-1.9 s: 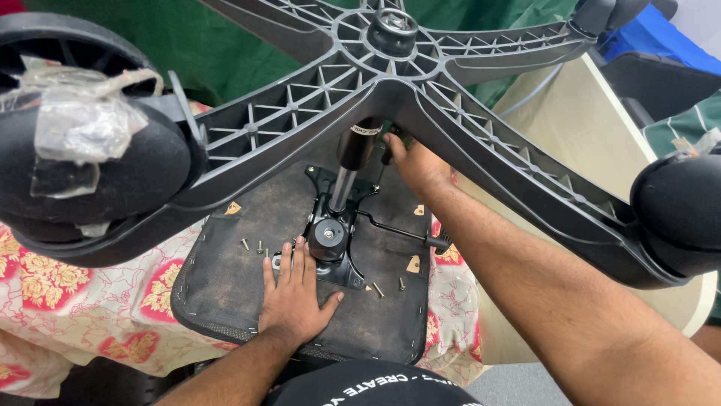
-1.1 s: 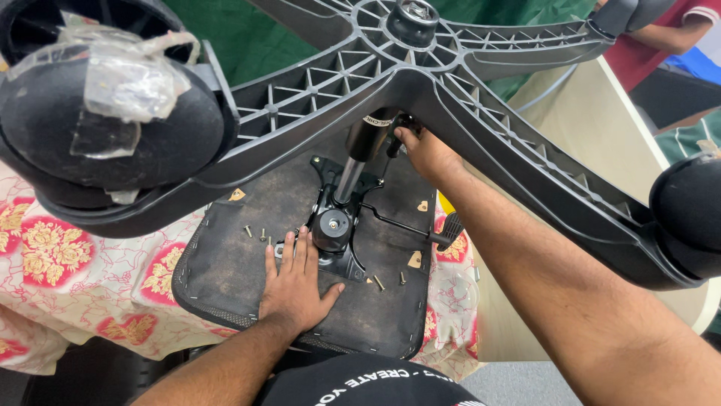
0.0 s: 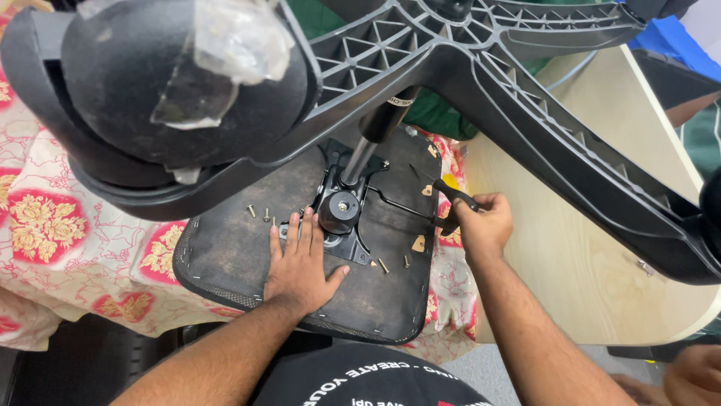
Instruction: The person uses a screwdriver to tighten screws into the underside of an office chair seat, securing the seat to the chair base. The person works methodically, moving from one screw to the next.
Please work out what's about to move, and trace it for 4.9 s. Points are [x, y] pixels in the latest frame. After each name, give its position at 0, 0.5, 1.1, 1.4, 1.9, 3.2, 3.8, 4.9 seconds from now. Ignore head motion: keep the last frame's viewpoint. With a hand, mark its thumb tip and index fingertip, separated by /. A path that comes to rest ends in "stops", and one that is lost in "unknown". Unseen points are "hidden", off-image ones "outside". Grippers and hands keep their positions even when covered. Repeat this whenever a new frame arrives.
black-handled screwdriver: [448, 192] [451, 192] [382, 237] [377, 246] [384, 229] stops
right hand: [459, 199]/[476, 200] [464, 204]/[477, 199] [389, 263]/[399, 246] [382, 272]/[397, 256] [395, 196]/[407, 194] [367, 162]/[364, 159] [363, 162]/[364, 159] [360, 245]/[360, 240]

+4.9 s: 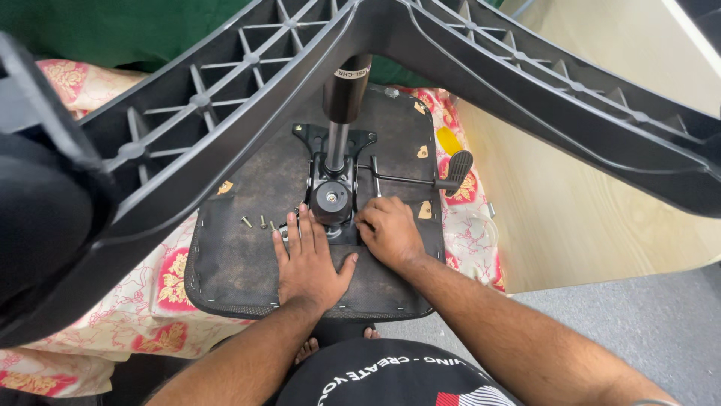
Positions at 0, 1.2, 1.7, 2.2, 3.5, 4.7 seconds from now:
black-handled screwdriver: [377, 189] [396, 202] [403, 193] [398, 198] [376, 212] [211, 201]
left hand: [353, 258]/[309, 215] [353, 254]/[308, 214] [351, 255]/[306, 213] [342, 258]/[309, 216] [321, 269]/[294, 228] [293, 308]/[288, 256]
right hand: [361, 227]/[360, 222] [404, 214]/[419, 201] [403, 187]/[426, 162] [395, 189]/[413, 157] [367, 191]/[391, 163] [232, 189]/[242, 150]

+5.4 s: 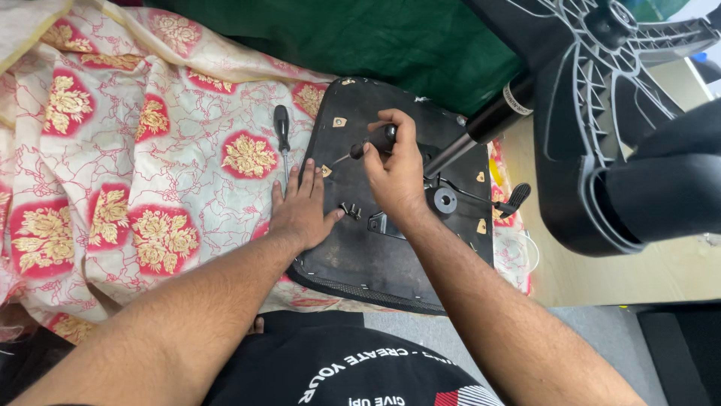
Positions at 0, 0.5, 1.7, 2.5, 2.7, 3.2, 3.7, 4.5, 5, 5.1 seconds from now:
black-handled screwdriver: [367, 145] [352, 141] [341, 134] [339, 138] [347, 138] [348, 142] [342, 137] [342, 142] [347, 137] [348, 145]
right hand: [369, 146]/[384, 115] [353, 140]/[363, 112] [342, 113]/[359, 103] [344, 103]/[348, 105] [356, 113]/[354, 98] [348, 114]/[369, 116] [342, 124]/[347, 114] [347, 114]/[360, 98] [345, 131]/[344, 112] [352, 120]/[373, 114]

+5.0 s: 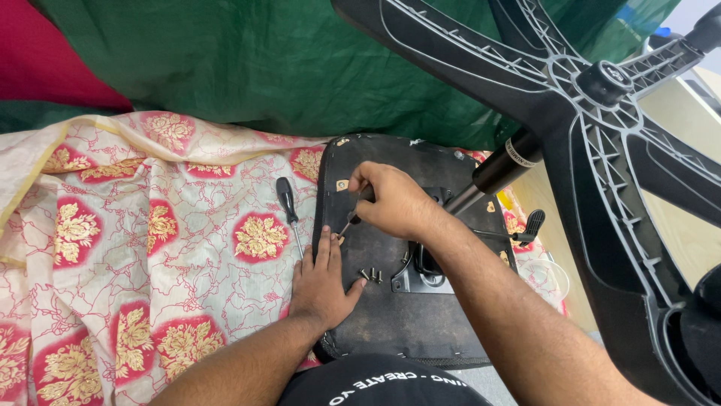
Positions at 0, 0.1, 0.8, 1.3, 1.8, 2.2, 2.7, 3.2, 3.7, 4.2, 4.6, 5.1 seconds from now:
right hand: [355, 204]/[352, 184] [360, 188]/[379, 176] [354, 196]/[362, 180] [358, 194]/[370, 179] [356, 191]/[363, 181] [354, 193]/[366, 180] [352, 190]/[363, 181] [357, 194]/[362, 178] [368, 200]/[362, 175] [367, 207]/[360, 186] [365, 194]/[367, 184] [363, 201]/[362, 178]

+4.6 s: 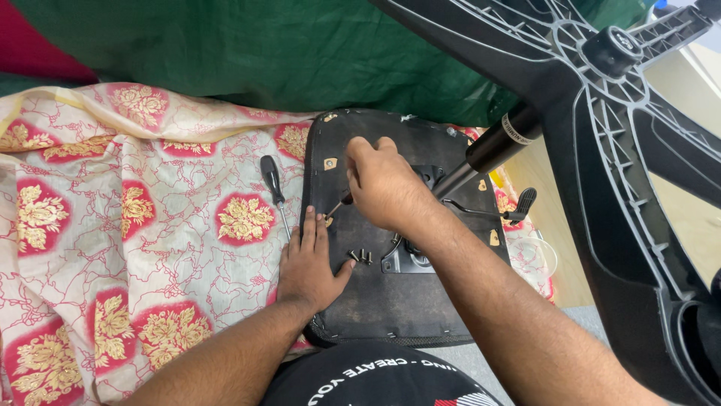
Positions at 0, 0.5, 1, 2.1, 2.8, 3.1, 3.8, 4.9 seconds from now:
right hand: [352, 173]/[354, 162] [350, 181]/[349, 156] [352, 188]/[341, 164] [363, 174]/[373, 161] [344, 186]/[348, 157] [352, 184]/[343, 156] [355, 181]/[353, 158] [355, 176]/[364, 163]

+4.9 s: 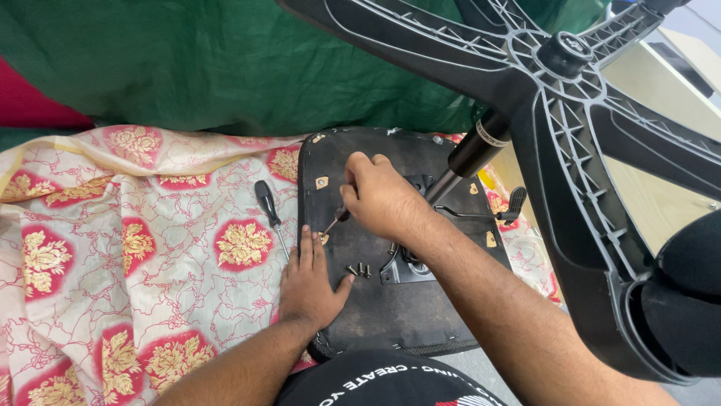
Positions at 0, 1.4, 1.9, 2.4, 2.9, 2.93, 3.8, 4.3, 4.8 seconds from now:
right hand: [347, 192]/[355, 179] [342, 200]/[345, 179] [348, 207]/[344, 182] [355, 220]/[365, 189] [350, 197]/[364, 179] [349, 199]/[360, 180] [361, 198]/[369, 182] [360, 200]/[365, 184] [360, 201]/[363, 182]

